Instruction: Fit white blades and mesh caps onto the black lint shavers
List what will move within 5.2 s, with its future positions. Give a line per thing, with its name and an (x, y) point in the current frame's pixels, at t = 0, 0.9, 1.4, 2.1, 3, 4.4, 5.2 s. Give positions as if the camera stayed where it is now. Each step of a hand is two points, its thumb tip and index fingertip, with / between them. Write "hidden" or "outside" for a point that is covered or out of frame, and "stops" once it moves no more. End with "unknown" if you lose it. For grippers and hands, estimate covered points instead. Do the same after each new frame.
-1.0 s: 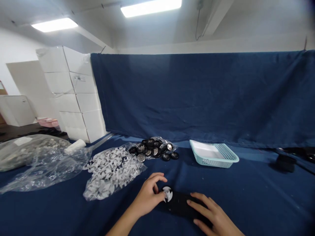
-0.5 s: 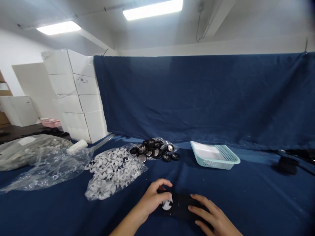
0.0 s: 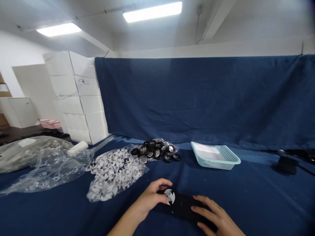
black lint shaver body: (183, 206) (184, 206) (182, 205) (183, 204) (176, 212) (178, 196) (205, 212)
white shaver blade: (169, 196) (170, 206) (170, 198) (171, 194) (167, 194) (167, 183) (196, 192)
black-rimmed metal mesh cap: (168, 159) (168, 159) (168, 159) (168, 159) (168, 159) (203, 186) hidden
left hand: (166, 203)/(171, 185) (172, 204)/(174, 186) (172, 206)/(175, 188) (168, 193)/(173, 184) (176, 201)/(177, 188) (173, 193)/(170, 179) (198, 208)/(196, 191)
right hand: (201, 223)/(192, 208) (202, 219)/(192, 207) (200, 220)/(191, 206) (200, 220)/(191, 205) (192, 194)/(188, 189) (204, 177)/(202, 184) (208, 183)/(204, 184)

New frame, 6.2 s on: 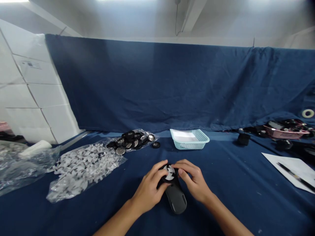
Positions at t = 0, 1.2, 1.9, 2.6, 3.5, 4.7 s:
black lint shaver body: (174, 193) (173, 193) (173, 194) (172, 193) (173, 194) (166, 191)
left hand: (166, 182)/(169, 175) (165, 181)/(166, 166) (165, 181)/(167, 166) (165, 182)/(167, 166) (165, 182)/(167, 166) (162, 184)/(164, 165)
right hand: (179, 170)/(172, 169) (177, 171)/(171, 173) (174, 179)/(164, 170) (175, 175)/(169, 175) (176, 174)/(169, 174) (174, 176)/(167, 170)

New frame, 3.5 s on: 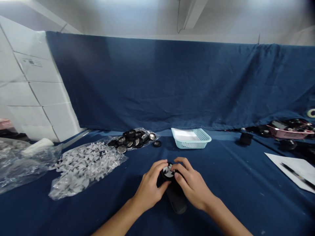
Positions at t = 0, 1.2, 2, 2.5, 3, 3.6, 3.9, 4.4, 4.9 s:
black lint shaver body: (175, 193) (168, 190) (172, 189) (174, 200) stops
white shaver blade: (169, 170) (166, 171) (166, 169) (172, 175) (173, 175) hidden hidden hidden hidden
black-rimmed metal mesh cap: hidden hidden (184, 169) (180, 162) (179, 163) (171, 173) stops
left hand: (166, 181)/(169, 165) (164, 183)/(165, 164) (168, 180)/(165, 162) (170, 187)/(171, 177) (170, 187)/(175, 179) (172, 186)/(167, 164) stops
right hand: (177, 173)/(171, 172) (175, 175)/(168, 169) (183, 163)/(178, 159) (182, 161)/(188, 165) (180, 162)/(181, 162) (170, 179)/(168, 169) (171, 179)/(168, 168) (170, 180)/(169, 166) (170, 180)/(170, 164)

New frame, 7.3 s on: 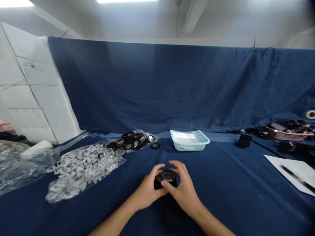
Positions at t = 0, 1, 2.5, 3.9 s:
black lint shaver body: (170, 202) (171, 203) (168, 206) (169, 214)
black-rimmed metal mesh cap: (168, 176) (168, 176) (180, 197) (186, 191)
left hand: (170, 190)/(166, 166) (167, 193)/(165, 167) (164, 190)/(173, 189) (172, 181)/(187, 208)
right hand: (167, 182)/(169, 163) (185, 161)/(183, 161) (178, 163)/(171, 168) (190, 162)/(180, 158)

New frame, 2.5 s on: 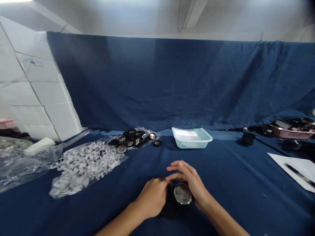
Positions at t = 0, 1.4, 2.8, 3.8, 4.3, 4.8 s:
black lint shaver body: (171, 203) (171, 212) (162, 187) (164, 194) (165, 206) (165, 200)
black-rimmed metal mesh cap: (183, 194) (188, 189) (166, 162) (174, 169) (180, 182) (177, 175)
left hand: (166, 187)/(175, 186) (174, 178)/(190, 205) (158, 165)/(172, 177) (163, 170)/(179, 190) (168, 177)/(184, 205) (164, 171)/(178, 191)
right hand: (181, 161)/(173, 165) (193, 159)/(183, 156) (181, 165)/(181, 158) (173, 174)/(172, 157) (179, 206)/(167, 170) (168, 189)/(168, 166)

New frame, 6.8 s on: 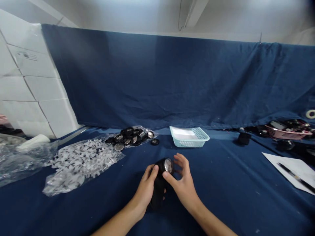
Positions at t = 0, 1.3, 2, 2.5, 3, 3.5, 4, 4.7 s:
black lint shaver body: (159, 185) (160, 172) (162, 203) (161, 203) (161, 203) (160, 207) (158, 208) (156, 210)
black-rimmed metal mesh cap: (168, 166) (172, 168) (176, 178) (175, 177) (175, 178) (172, 182) (171, 185) (169, 185)
left hand: (159, 165)/(160, 166) (161, 173)/(156, 163) (163, 173)/(178, 199) (162, 173)/(178, 195) (162, 172)/(176, 195) (164, 172)/(168, 175) (163, 174)/(168, 174) (158, 168)/(166, 170)
right hand: (166, 172)/(176, 157) (170, 170)/(174, 161) (172, 199)/(164, 166) (168, 194)/(164, 171) (169, 195)/(164, 172) (167, 200)/(161, 172) (166, 204)/(159, 175) (164, 203)/(158, 174)

